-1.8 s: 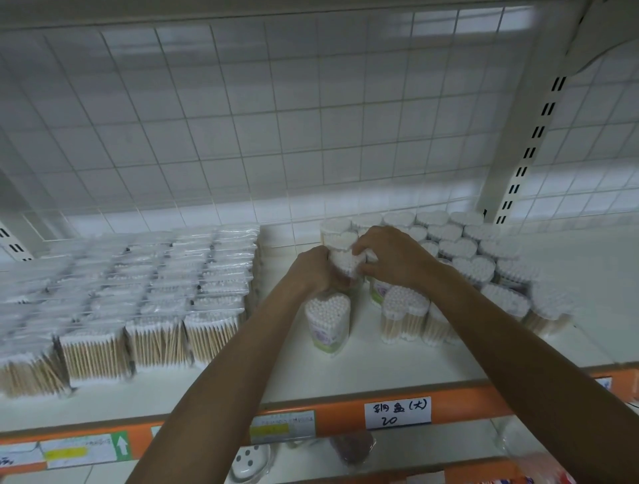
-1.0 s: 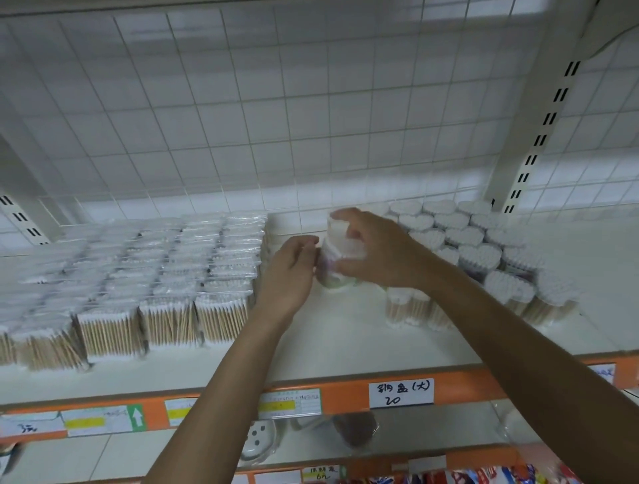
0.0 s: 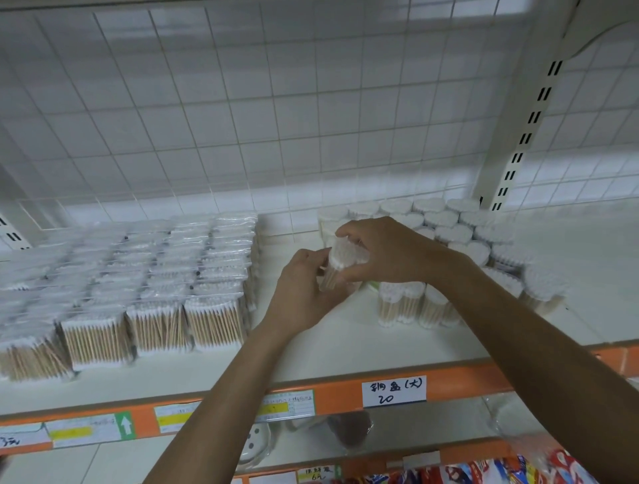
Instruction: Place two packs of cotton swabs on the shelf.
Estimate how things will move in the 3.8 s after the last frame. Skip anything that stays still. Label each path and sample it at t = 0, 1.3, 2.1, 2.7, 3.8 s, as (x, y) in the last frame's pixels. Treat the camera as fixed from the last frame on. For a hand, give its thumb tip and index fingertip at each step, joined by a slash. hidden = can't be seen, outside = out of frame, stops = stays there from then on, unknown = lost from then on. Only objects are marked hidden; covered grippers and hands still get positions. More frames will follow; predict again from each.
heart-shaped cotton swab tub: (344, 263) (354, 283) (337, 261) stops
left hand: (353, 286)/(345, 264) (356, 292)/(334, 271) outside/(14, 285) outside outside
right hand: (333, 281)/(327, 241) (344, 262)/(340, 236) (7, 322)/(10, 291) outside outside

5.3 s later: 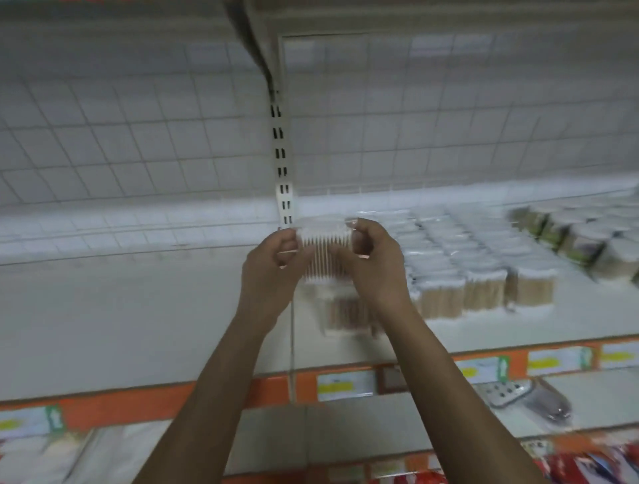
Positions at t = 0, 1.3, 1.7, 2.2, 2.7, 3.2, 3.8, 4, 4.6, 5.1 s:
flat bag of cotton swabs: (324, 250) (488, 300) (494, 302) stops
flat bag of cotton swabs: (344, 312) (344, 312) (344, 312) (352, 310) (340, 308) (346, 296) (336, 312) (342, 311) stops
flat bag of cotton swabs: (397, 310) (397, 310) (397, 310) (397, 310) (397, 310) (391, 309) (384, 308) (388, 310) (393, 312) (411, 304)
left hand: (312, 245)/(303, 231) (487, 313)/(474, 282) (486, 308)/(479, 288) (360, 304)/(339, 273) (335, 320)/(324, 295) (333, 317)/(323, 285) (326, 313)/(326, 304) (330, 311)/(330, 300) (337, 316)/(314, 298) (398, 317)/(387, 288)
right hand: (334, 241)/(344, 220) (500, 308)/(514, 291) (511, 304)/(527, 277) (418, 316)/(411, 295) (355, 323)/(346, 302) (351, 300)/(350, 271) (392, 290)/(380, 264) (401, 299)/(388, 279) (380, 320)/(397, 306) (427, 298)/(418, 278)

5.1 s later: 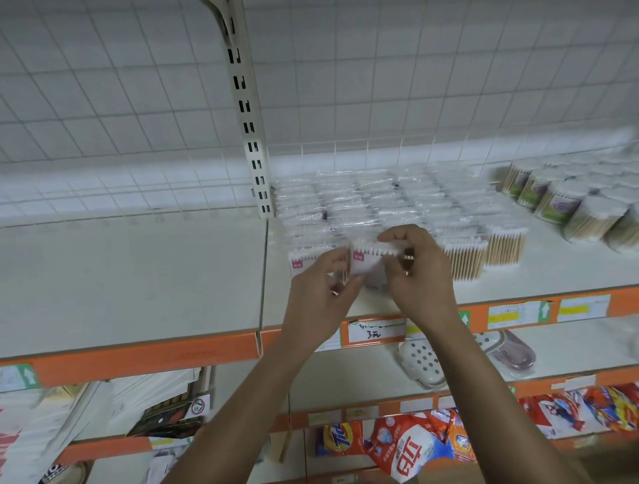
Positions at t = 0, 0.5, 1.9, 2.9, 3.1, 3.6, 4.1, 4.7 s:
flat bag of cotton swabs: (464, 259) (464, 259) hidden (448, 259) (452, 257) (458, 247) (470, 261) (467, 260)
flat bag of cotton swabs: (374, 262) (362, 275) stops
flat bag of cotton swabs: hidden hidden (428, 263) (407, 257) (408, 255) (413, 254) stops
left hand: (361, 276)/(351, 248) (349, 280)/(340, 274) (415, 272)/(399, 243) (420, 285)/(414, 248) (427, 284)/(421, 250) (448, 274)/(447, 258) (461, 263)/(446, 239) (457, 269)/(459, 260)
right hand: (390, 256)/(380, 236) (378, 266)/(373, 253) (446, 249)/(439, 235) (438, 244)/(432, 226) (448, 249)/(451, 235) (487, 259)/(488, 246) (493, 249)/(480, 236) (513, 234)/(500, 211)

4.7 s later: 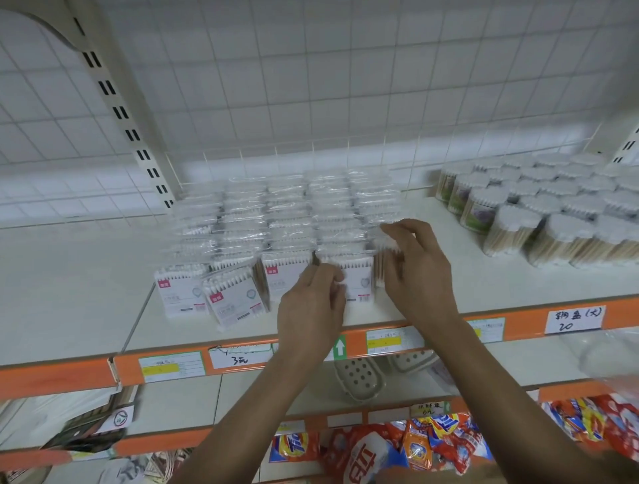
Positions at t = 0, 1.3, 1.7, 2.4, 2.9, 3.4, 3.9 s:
flat bag of cotton swabs: (390, 256) (426, 252) (395, 263) (389, 259) (394, 261) stops
left hand: (339, 288)/(338, 279) (391, 295)/(392, 280) (377, 294)/(373, 283) (336, 289)/(332, 280) (238, 300)/(208, 271) (231, 301)/(221, 273) (295, 300)/(303, 278)
right hand: (393, 252)/(384, 225) (435, 264)/(429, 240) (402, 269)/(403, 234) (385, 266)/(385, 234) (260, 303)/(248, 267) (261, 305)/(242, 269) (341, 290)/(339, 255)

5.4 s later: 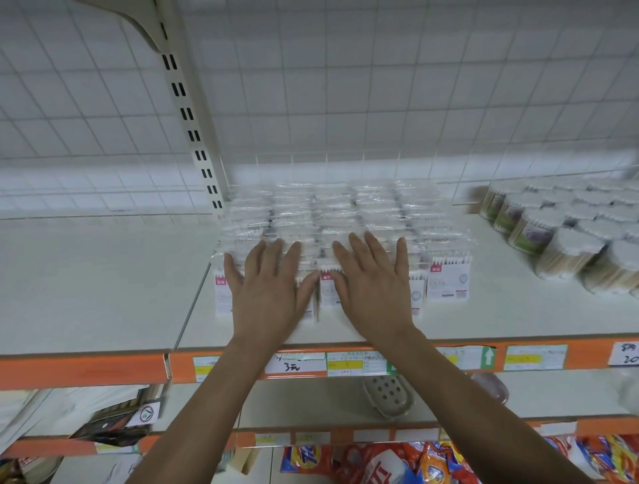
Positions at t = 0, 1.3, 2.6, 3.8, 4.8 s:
heart-shaped cotton swab tub: (536, 230) (559, 247) (538, 246) hidden (563, 238)
heart-shaped cotton swab tub: (567, 253) (567, 253) (567, 253) (595, 243) (562, 273)
left hand: (313, 268)/(292, 252) (552, 256)/(551, 223) (562, 262)/(536, 238) (634, 257)/(619, 226) (608, 288)/(576, 251)
right hand: (338, 267)/(344, 247) (574, 267)/(578, 264) (598, 234)/(588, 202) outside (586, 281)/(597, 239)

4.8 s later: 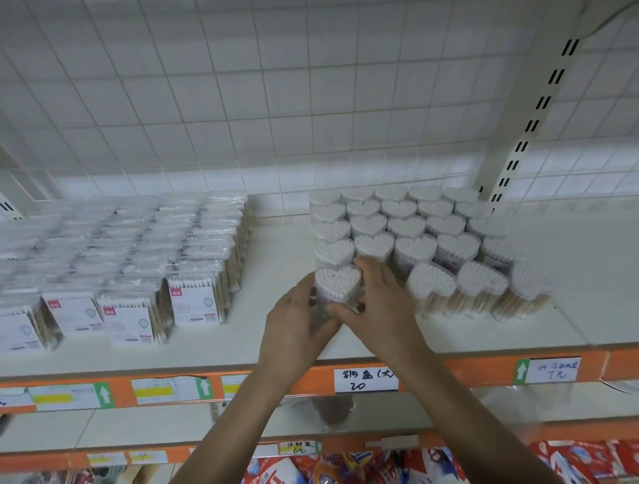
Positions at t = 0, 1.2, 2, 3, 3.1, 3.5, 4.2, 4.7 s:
heart-shaped cotton swab tub: (429, 288) (419, 286) (440, 280) (398, 285) (398, 285) (397, 282) (422, 275) (422, 275)
heart-shaped cotton swab tub: (477, 288) (477, 288) (477, 288) (477, 288) (477, 288) (477, 288) (479, 291) (459, 268)
left hand: (345, 310)/(327, 271) (357, 296)/(357, 255) (441, 305)/(392, 259) (397, 331)/(384, 276) (396, 331)/(385, 277) (396, 331)/(384, 274) (449, 323)/(448, 282) (456, 297)/(433, 245)
right hand: (326, 303)/(350, 257) (402, 278)/(405, 263) (424, 291)/(427, 242) (385, 292)/(391, 255) (386, 290)/(392, 254) (387, 291)/(394, 255) (472, 318)/(454, 276) (441, 279)/(445, 224)

